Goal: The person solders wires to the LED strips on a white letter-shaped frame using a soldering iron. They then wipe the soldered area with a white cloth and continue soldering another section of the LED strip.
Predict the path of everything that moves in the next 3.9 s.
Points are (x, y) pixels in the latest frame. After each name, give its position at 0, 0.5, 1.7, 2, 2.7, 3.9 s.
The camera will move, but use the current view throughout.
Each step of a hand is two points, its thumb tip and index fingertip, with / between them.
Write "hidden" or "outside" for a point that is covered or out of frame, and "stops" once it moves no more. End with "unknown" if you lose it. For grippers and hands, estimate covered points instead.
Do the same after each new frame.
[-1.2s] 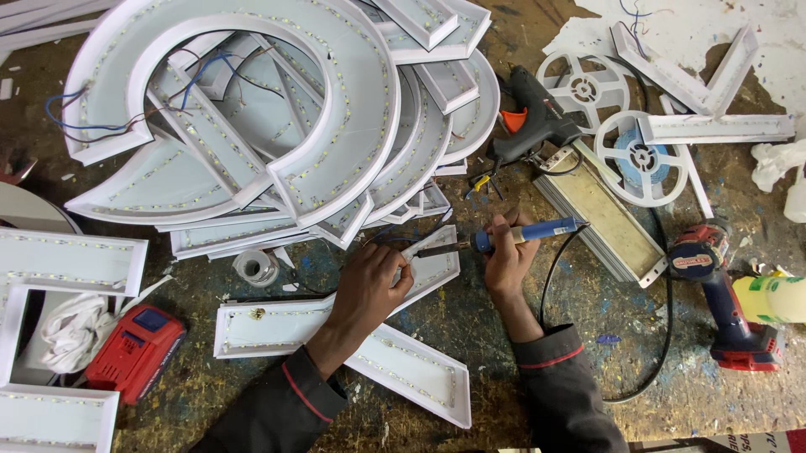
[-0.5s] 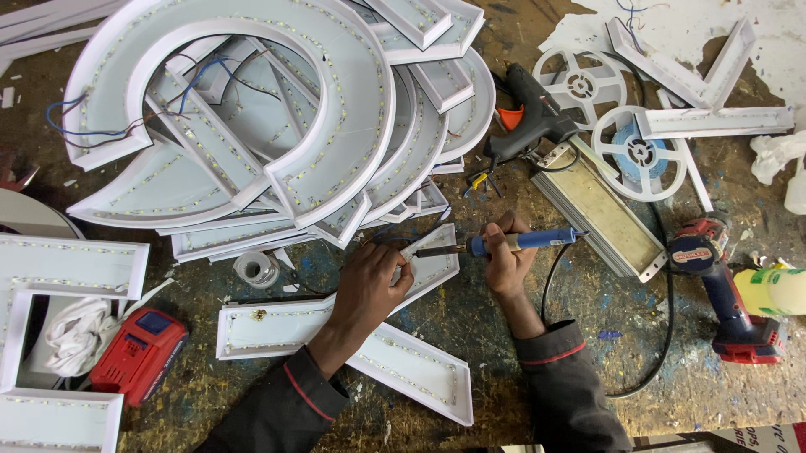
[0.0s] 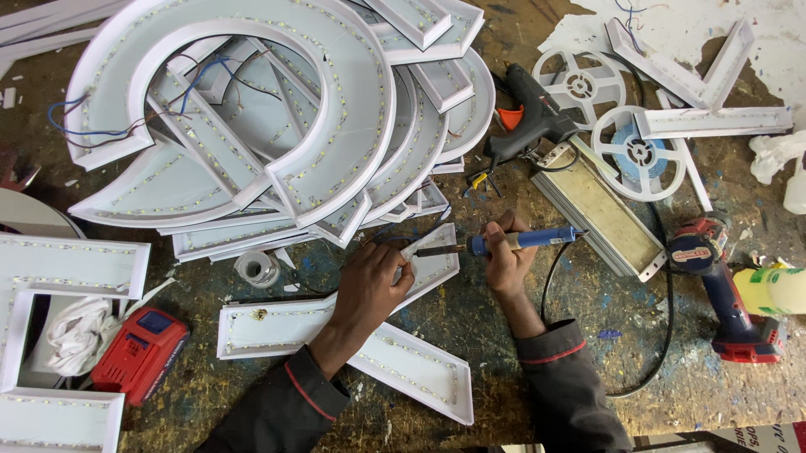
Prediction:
right hand: (492, 220)/(490, 239) (489, 225)/(489, 243) (492, 244)/(500, 262) (489, 248)/(499, 265) (494, 244)/(500, 260) (490, 254)/(501, 269)

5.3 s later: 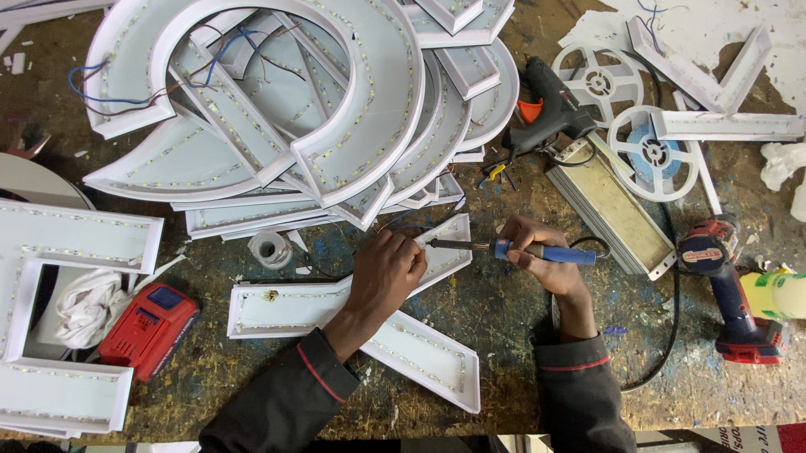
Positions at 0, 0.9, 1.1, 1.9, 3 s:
blue-handled soldering iron: (518, 252) (521, 234) (523, 234) (519, 242) (508, 272)
right hand: (504, 245)/(513, 262) (517, 216)/(522, 231) (519, 217)/(524, 232) (514, 224)/(518, 238) (501, 263)/(500, 272)

